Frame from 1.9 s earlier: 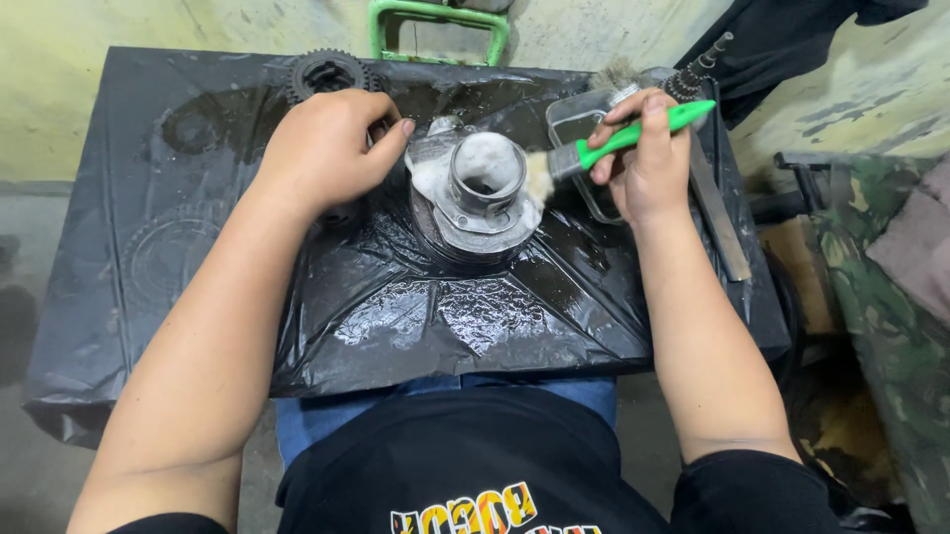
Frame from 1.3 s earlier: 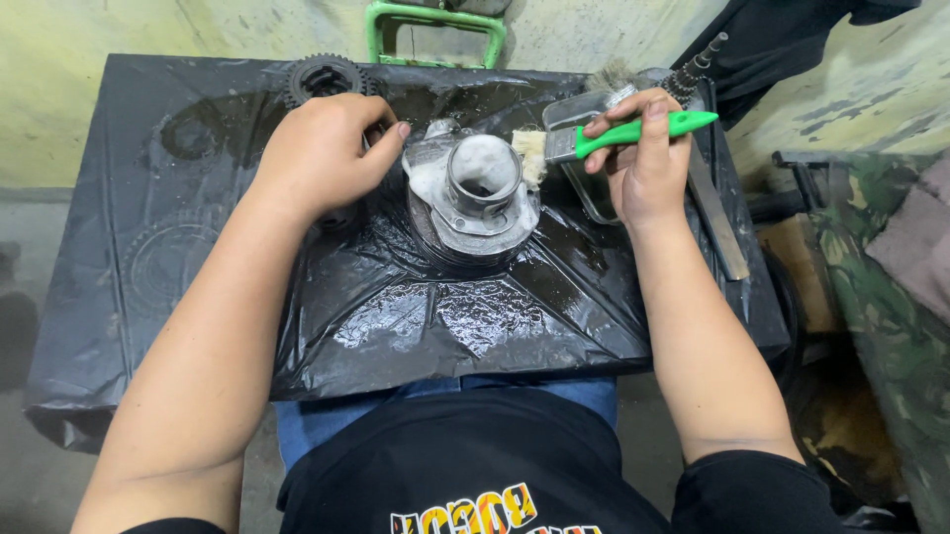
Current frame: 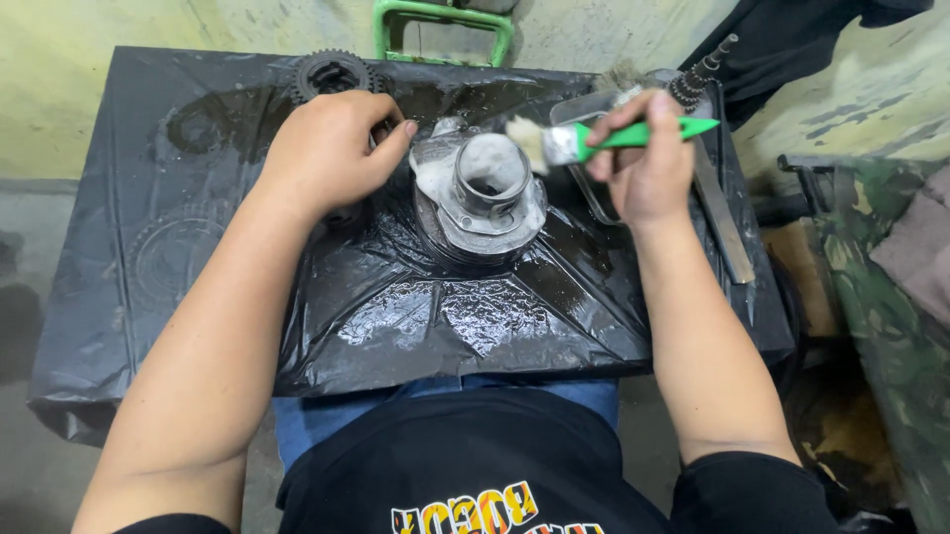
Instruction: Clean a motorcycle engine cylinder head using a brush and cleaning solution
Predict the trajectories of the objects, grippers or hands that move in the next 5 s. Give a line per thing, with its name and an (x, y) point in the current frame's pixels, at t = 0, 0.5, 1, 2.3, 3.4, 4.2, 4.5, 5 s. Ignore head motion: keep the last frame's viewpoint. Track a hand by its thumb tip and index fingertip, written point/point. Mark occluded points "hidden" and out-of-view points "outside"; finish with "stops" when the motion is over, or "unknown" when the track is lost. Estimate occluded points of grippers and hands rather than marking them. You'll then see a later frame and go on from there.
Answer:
green-handled paintbrush: (600, 139) (571, 133) (591, 141) (617, 149) (616, 174) (608, 149) (613, 135) (574, 136)
left hand: (408, 131)/(381, 142) (410, 132)/(388, 137) (409, 131)/(386, 140) (410, 130)/(391, 135) (409, 132)/(391, 135) (411, 131)/(394, 132) stops
right hand: (659, 93)/(621, 122) (605, 115)/(582, 124) (650, 111)/(616, 142) (695, 90)/(648, 140) (667, 104)/(638, 153) (664, 96)/(629, 138) (677, 90)/(643, 127) (626, 102)/(590, 134)

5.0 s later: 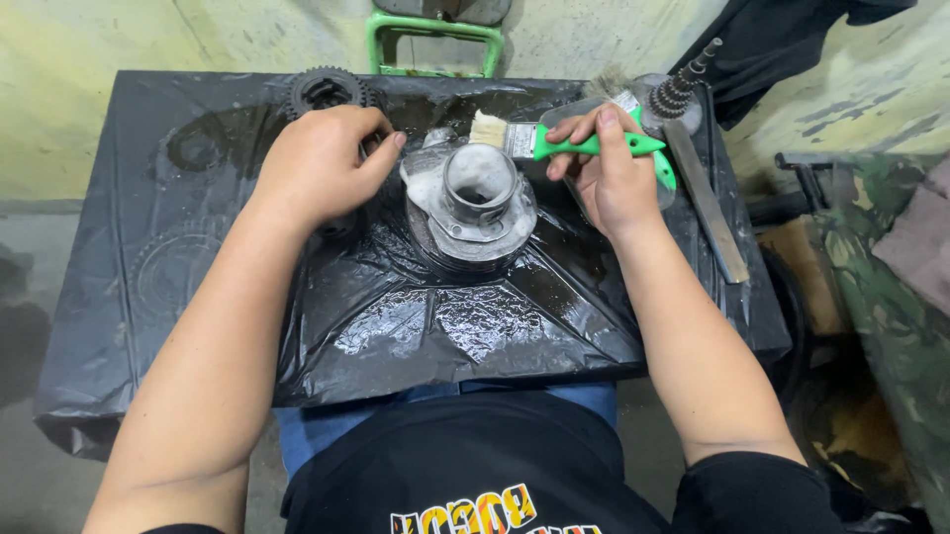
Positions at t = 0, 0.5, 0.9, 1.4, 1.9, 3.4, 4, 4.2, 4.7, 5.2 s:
green-handled paintbrush: (560, 142) (595, 143) (564, 144) (598, 171) (605, 173) (595, 163) (597, 156) (599, 179) (601, 189) (596, 202)
left hand: (395, 143)/(387, 141) (394, 141)/(387, 142) (390, 131)/(391, 138) (358, 111)/(375, 120) (375, 137)/(394, 130) (394, 142)/(393, 141) stops
right hand: (608, 108)/(575, 140) (657, 100)/(613, 142) (618, 114)/(581, 151) (634, 111)/(626, 152) (647, 110)/(627, 162) (635, 114)/(610, 162) (637, 105)/(611, 151) (641, 120)/(617, 173) (642, 134)/(621, 190) (637, 153)/(617, 211)

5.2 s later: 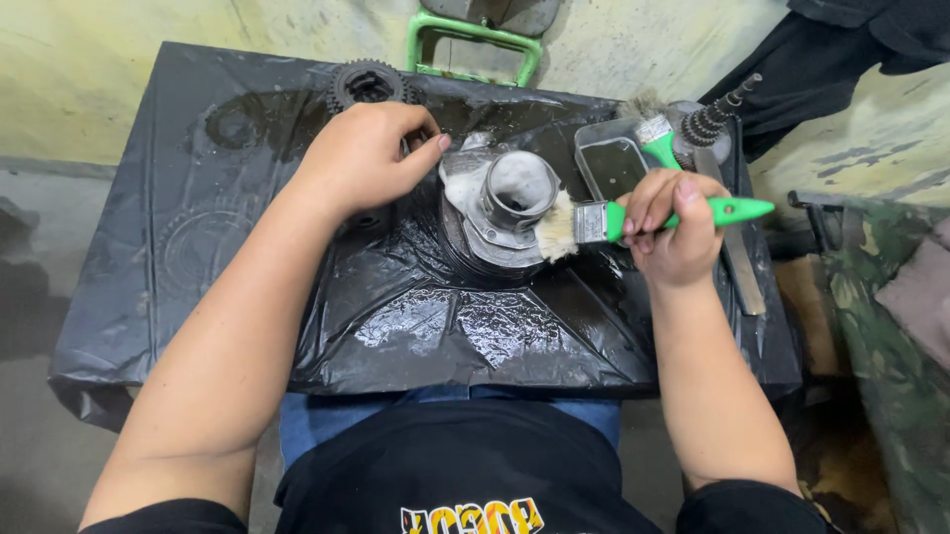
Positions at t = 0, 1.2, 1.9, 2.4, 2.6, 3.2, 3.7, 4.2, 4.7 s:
green-handled paintbrush: (634, 220) (442, 182) (419, 165) (435, 151) (451, 132) (513, 104) (520, 97) (538, 89) (529, 100)
left hand: (440, 145)/(434, 145) (389, 103)/(421, 104) (375, 98)/(408, 90) (369, 95)/(395, 86) (372, 96)/(402, 86) (371, 97)/(405, 86) stops
right hand: (682, 176)/(652, 231) (391, 163)/(439, 191) (373, 146)/(426, 176) (393, 94)/(436, 154) (417, 54)/(427, 125) (493, 28)/(498, 100) (485, 11)/(508, 82) outside/(548, 69) (527, 13)/(525, 86)

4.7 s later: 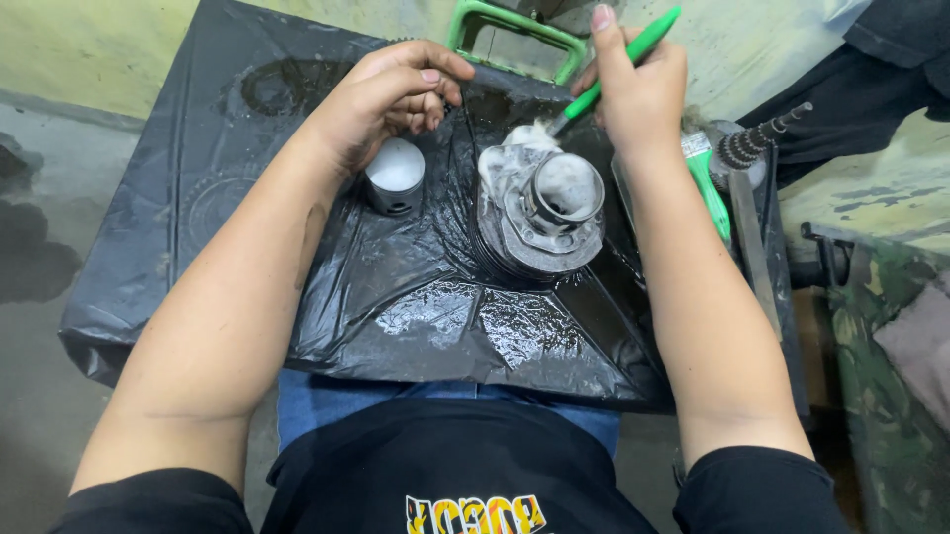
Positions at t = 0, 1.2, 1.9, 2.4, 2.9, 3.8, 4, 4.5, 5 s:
green-handled paintbrush: (586, 99) (722, 135) (633, 165) (609, 168) (613, 172) (625, 156) (641, 143) (594, 174) (605, 166)
right hand: (601, 9)/(584, 84) (842, 58)/(746, 123) (658, 95)/(624, 149) (602, 98)/(587, 160) (618, 104)/(600, 159) (663, 78)/(650, 107) (675, 77)/(687, 83) (607, 136)/(615, 138) (611, 137)/(614, 143)

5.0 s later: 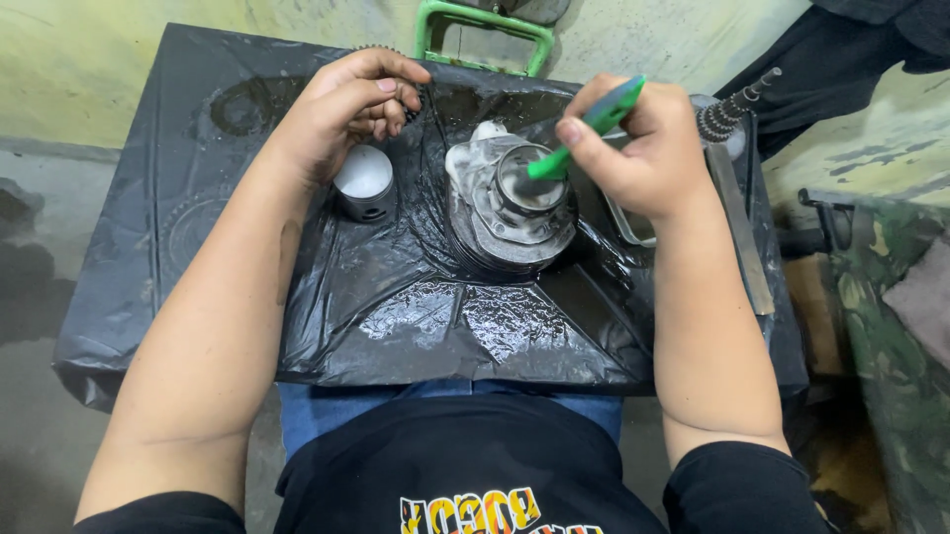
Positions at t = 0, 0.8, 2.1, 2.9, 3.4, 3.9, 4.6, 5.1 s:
green-handled paintbrush: (561, 156) (546, 162) (543, 162) (545, 163) (531, 167) (547, 156) (598, 132) (590, 138)
right hand: (563, 126)/(568, 131) (554, 117)/(585, 135) (563, 104)/(574, 122) (541, 104)/(558, 118) (527, 125)/(531, 132) (576, 102)/(553, 113) (713, 52)/(657, 62) (684, 42)/(648, 63)

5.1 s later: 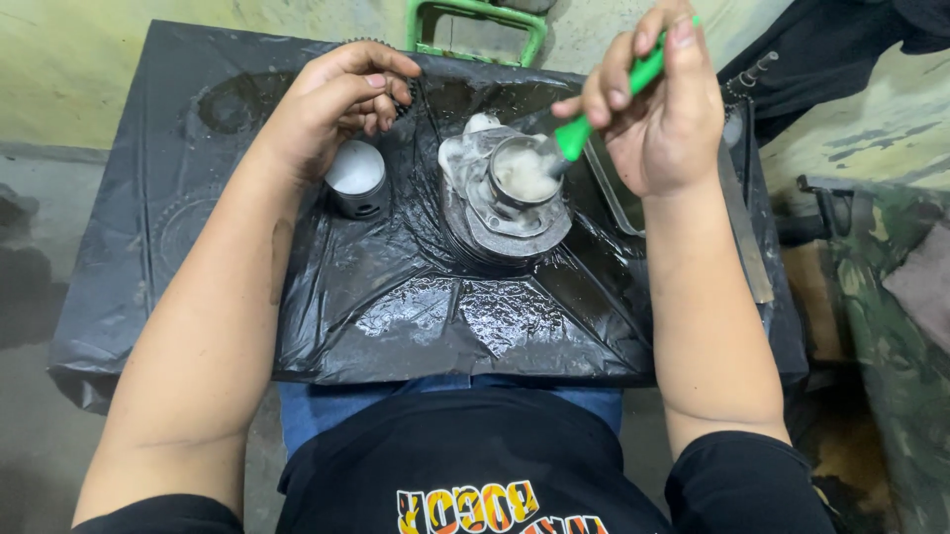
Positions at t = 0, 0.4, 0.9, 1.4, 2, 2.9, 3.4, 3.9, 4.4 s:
green-handled paintbrush: (582, 129) (635, 116) (676, 79) (658, 92) (577, 218) (679, 168) (634, 144) (657, 132) (631, 138)
left hand: (382, 84)/(410, 73) (384, 87)/(411, 74) (385, 86)/(413, 73) (384, 83)/(413, 71) (378, 114)/(415, 80) (370, 109)/(415, 78) (381, 109)/(425, 90) (385, 112)/(427, 94) (401, 105)/(425, 96)
right hand: (676, 28)/(640, 50) (801, 7)/(728, 46) (827, 25)/(763, 32) (753, 3)/(737, 18) (566, 271)/(588, 273) outside/(811, 186) (820, 46)/(736, 129) (879, 85)/(758, 128) (822, 64)/(726, 129)

